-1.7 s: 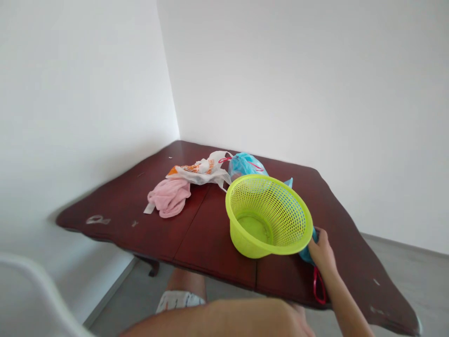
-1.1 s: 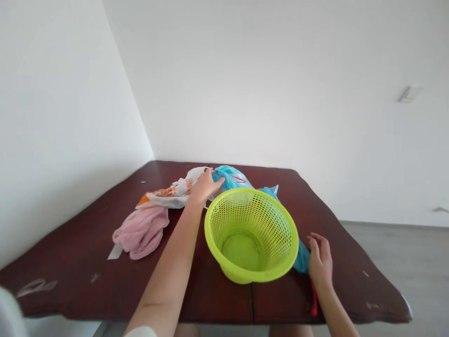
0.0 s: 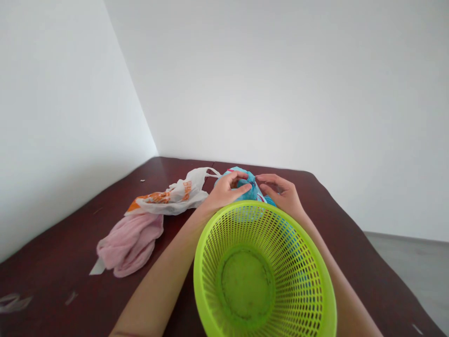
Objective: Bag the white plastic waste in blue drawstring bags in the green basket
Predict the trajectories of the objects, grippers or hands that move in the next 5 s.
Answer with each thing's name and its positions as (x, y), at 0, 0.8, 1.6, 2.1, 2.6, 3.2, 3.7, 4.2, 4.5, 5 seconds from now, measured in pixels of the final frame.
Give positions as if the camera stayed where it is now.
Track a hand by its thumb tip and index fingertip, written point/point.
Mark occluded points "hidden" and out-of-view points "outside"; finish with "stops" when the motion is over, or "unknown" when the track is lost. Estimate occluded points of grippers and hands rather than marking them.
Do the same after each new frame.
blue drawstring bag: (246, 185) (237, 183) (242, 188) (243, 189) (246, 190) (243, 189) (240, 187) (243, 190) stops
right hand: (261, 186)/(258, 180) (246, 203)/(251, 199) (266, 179)/(268, 185) (266, 183)/(268, 185) (260, 184)/(255, 179) (278, 175)/(277, 181) (292, 176)/(296, 179) (298, 173)/(304, 181) (293, 172)/(299, 182) (301, 172)/(303, 180)

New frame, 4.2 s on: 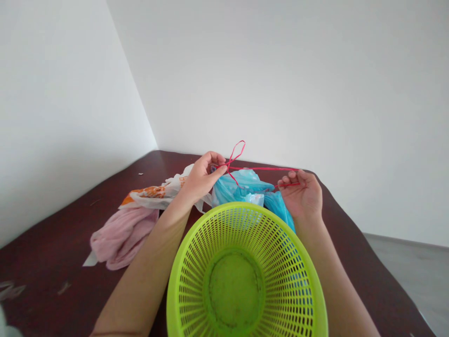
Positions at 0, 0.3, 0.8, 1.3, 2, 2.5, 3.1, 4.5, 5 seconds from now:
blue drawstring bag: (239, 187) (238, 186) (238, 187) (240, 186) (245, 189) (249, 187) (244, 184) (247, 188) (245, 188)
left hand: (228, 168)/(224, 164) (217, 157)/(210, 155) (199, 154)/(203, 155) (182, 138)/(211, 168) (225, 166)/(238, 169) (239, 170)/(241, 190) (233, 166)/(232, 171) (230, 196)/(226, 191) (224, 163)/(223, 171)
right hand: (298, 172)/(303, 181) (293, 170)/(299, 181) (301, 171)/(303, 180) (306, 166)/(308, 174) (265, 180)/(265, 187) (255, 193)/(249, 184) (251, 197)/(250, 198) unknown

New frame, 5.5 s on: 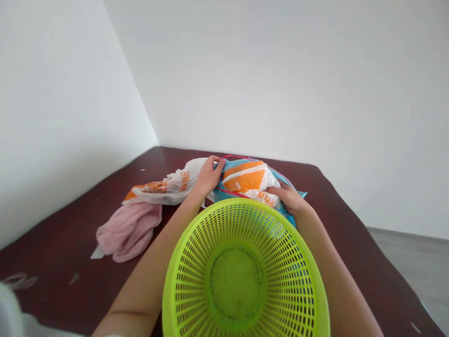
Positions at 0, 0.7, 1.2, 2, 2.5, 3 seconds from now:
blue drawstring bag: (246, 190) (250, 203) (253, 195) (255, 204) (253, 198) (249, 197)
white and orange plastic bag: (250, 181) (268, 169) (306, 153) (240, 160) (195, 150) (193, 185)
left hand: (224, 160)/(222, 163) (221, 169)/(220, 172) (227, 178)/(224, 179) (239, 168)/(226, 155) (186, 173)/(177, 142) (189, 204)/(196, 191)
right hand: (263, 190)/(259, 184) (283, 170)/(270, 167) (305, 164)/(310, 157) (265, 188)/(250, 165) (271, 207)/(275, 191) (267, 202)/(263, 195)

